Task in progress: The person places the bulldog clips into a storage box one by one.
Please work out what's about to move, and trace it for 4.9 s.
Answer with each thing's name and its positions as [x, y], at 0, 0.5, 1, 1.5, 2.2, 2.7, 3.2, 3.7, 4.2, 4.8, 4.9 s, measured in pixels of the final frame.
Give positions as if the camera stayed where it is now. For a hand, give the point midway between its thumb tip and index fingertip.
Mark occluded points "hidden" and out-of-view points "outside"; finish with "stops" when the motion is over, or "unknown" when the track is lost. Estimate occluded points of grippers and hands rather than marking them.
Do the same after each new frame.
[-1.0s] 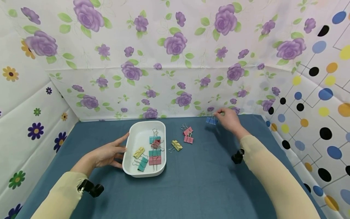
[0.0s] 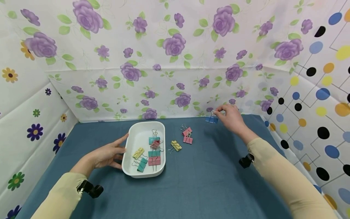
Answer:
blue bulldog clip: [212, 120] [210, 121] [204, 121] [194, 123] [177, 127] [168, 129] [161, 129] [156, 130] [158, 140] stops
right hand: [212, 113] [210, 114] [204, 115] [194, 117] [178, 121] [167, 122] [161, 121] [155, 123] [155, 119] [162, 117] [163, 116]

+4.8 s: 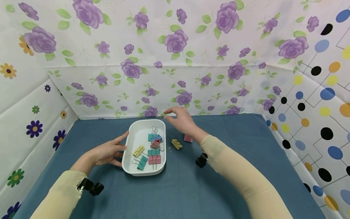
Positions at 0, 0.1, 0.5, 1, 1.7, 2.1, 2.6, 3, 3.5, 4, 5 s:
right hand: [162, 115] [164, 115] [172, 113] [181, 113] [188, 115] [190, 120] [191, 123] [192, 125] [192, 128] [190, 130] [189, 131]

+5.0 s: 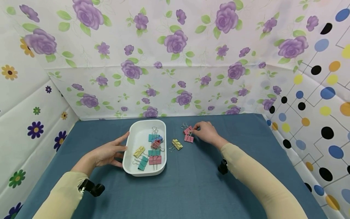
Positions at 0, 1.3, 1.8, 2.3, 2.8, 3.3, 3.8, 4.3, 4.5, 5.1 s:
pink bulldog clip: [189, 139] [190, 138] [193, 135] [194, 130] [193, 127] [190, 125] [184, 124] [178, 124] [175, 124] [168, 124]
right hand: [189, 131] [189, 130] [193, 128] [195, 124] [194, 121] [192, 120] [186, 119] [181, 119] [178, 119] [170, 119]

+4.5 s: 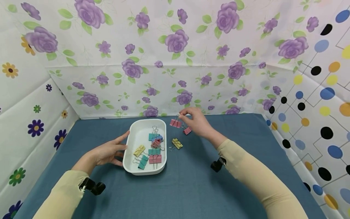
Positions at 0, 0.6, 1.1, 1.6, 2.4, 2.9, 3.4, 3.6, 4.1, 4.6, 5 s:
pink bulldog clip: [176, 123] [168, 124] [163, 124] [157, 125] [149, 130] [140, 140] stops
right hand: [178, 118] [171, 118] [165, 119] [159, 119] [150, 124] [151, 122] [156, 118] [160, 116] [170, 112] [178, 110] [180, 111]

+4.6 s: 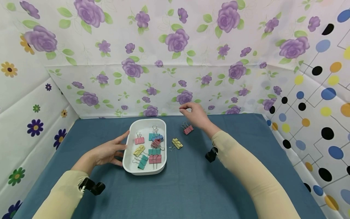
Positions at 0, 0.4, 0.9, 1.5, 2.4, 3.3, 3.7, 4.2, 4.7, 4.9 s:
right hand: [178, 110] [181, 111] [184, 112] [186, 116] [183, 121] [182, 124] [182, 125] [185, 123] stops

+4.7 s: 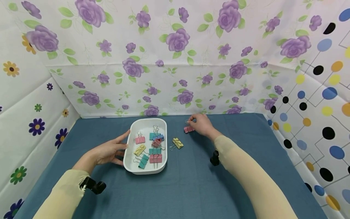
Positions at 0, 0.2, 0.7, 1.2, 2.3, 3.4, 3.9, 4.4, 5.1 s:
pink bulldog clip: [189, 129] [189, 128] [190, 126] [192, 125] [196, 120] [195, 118] [190, 118] [184, 121] [177, 126]
right hand: [186, 122] [186, 122] [187, 120] [190, 119] [194, 114] [194, 112] [190, 113] [185, 117] [177, 121]

